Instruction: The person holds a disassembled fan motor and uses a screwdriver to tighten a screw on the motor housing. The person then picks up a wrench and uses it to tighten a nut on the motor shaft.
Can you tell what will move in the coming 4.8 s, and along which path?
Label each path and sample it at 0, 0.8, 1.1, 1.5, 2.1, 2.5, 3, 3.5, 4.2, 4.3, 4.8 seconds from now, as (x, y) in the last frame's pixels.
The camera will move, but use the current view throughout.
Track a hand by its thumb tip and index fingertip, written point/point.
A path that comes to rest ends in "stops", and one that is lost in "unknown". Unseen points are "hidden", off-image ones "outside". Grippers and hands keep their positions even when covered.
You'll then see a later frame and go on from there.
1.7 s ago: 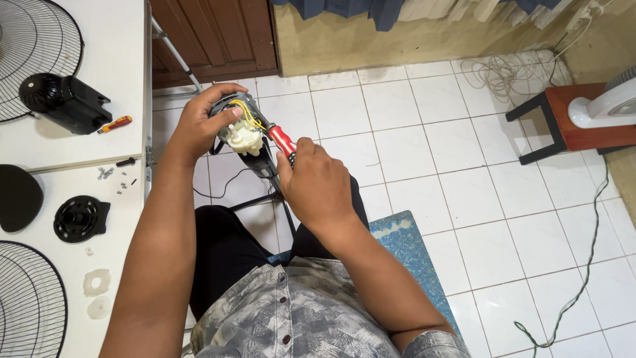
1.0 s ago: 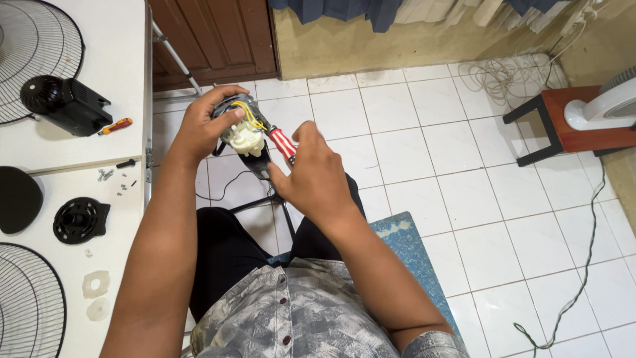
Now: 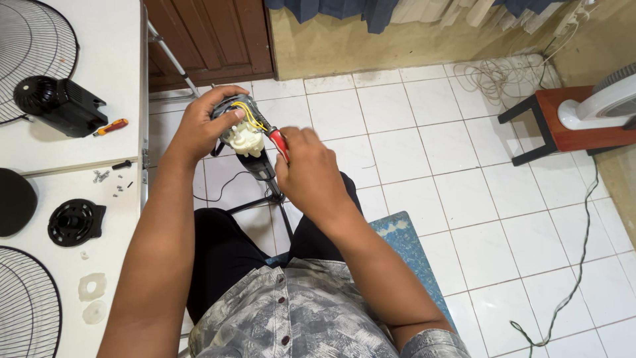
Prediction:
red and white flag-pattern screwdriver: (277, 139) (301, 134) (302, 142) (283, 134) (258, 105) (259, 95) (271, 102) (292, 153) (161, 188) (137, 199) (94, 237)
fan motor on black pedestal stand: (240, 124) (242, 121) (237, 126) (242, 130) (223, 98) (227, 92) (228, 91) (218, 80) stops
left hand: (241, 115)/(245, 97) (242, 113)/(242, 86) (187, 124)/(184, 104) (266, 170)/(255, 147) (256, 131)/(247, 118) (255, 132)/(246, 118) (231, 132)/(204, 107) (206, 157)/(200, 146) (115, 223)/(108, 217) (105, 236)/(97, 232) (66, 269)/(51, 262)
right hand: (278, 151)/(280, 128) (302, 155)/(304, 126) (293, 157)/(300, 141) (281, 150)/(266, 123) (241, 109)/(246, 93) (243, 102)/(248, 86) (268, 98)/(262, 91) (292, 150)/(288, 154) (166, 197)/(161, 182) (142, 208)/(136, 195) (108, 229)/(91, 235)

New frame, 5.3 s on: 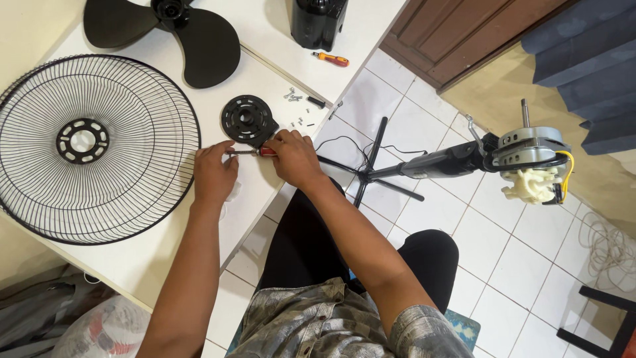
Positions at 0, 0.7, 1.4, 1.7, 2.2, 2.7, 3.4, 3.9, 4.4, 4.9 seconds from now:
red and white flag-pattern screwdriver: (264, 151) (267, 145) (270, 142) (268, 139) (269, 144) (266, 141) (256, 143) (259, 140) (261, 137) (256, 135)
small silver screw: hidden hidden hidden hidden hidden (297, 90) (285, 136) (288, 131) (294, 125) (336, 143)
left hand: (234, 159)/(232, 143) (243, 152)/(242, 137) (260, 145)/(261, 132) (268, 150)/(269, 136) (270, 151)/(269, 139) (269, 149)/(267, 136) (254, 156)/(258, 135) (260, 152)/(265, 132) (269, 150)/(269, 127) (334, 157)/(335, 137)
right hand: (276, 157)/(265, 146) (275, 152)/(275, 134) (277, 154)/(273, 129) (284, 138)/(281, 117) (293, 93)/(298, 88) (300, 90)/(303, 91) (283, 138)/(286, 139) (288, 132)/(291, 134) (295, 126)/(297, 130) (338, 144)/(336, 145)

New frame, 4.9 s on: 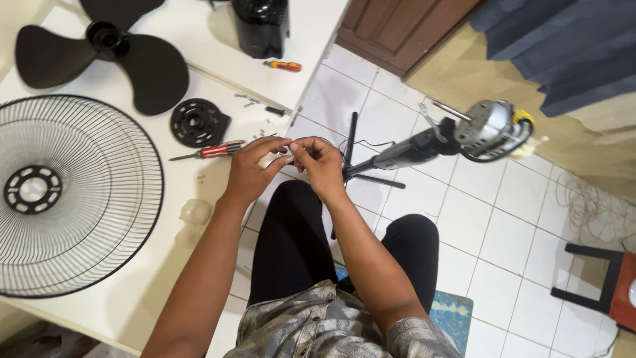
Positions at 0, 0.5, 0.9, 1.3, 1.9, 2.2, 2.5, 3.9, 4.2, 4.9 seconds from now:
fan motor on black pedestal stand: (492, 130) (492, 130) (492, 130) (490, 130) (450, 115) (453, 115) (459, 118) (493, 134) (491, 131) (482, 138)
small silver screw: (290, 145) (364, 159) hidden hidden hidden hidden hidden hidden hidden hidden
left hand: (290, 159)/(287, 139) (357, 163)/(358, 155) (375, 147)/(381, 142) (384, 137)/(395, 137) (420, 121)/(420, 120) (427, 130)/(431, 132) (434, 135)/(435, 135) (449, 114)/(438, 114) (446, 114)/(441, 108) (446, 116)/(447, 91)
right hand: (293, 145)/(292, 147) (369, 162)/(360, 163) (490, 170)/(494, 168) (468, 140)/(549, 125) (477, 143)/(511, 97) (480, 140)/(502, 104) (480, 148)/(498, 131) (480, 167)/(488, 168) (471, 146)/(476, 146) (494, 168)/(541, 136)

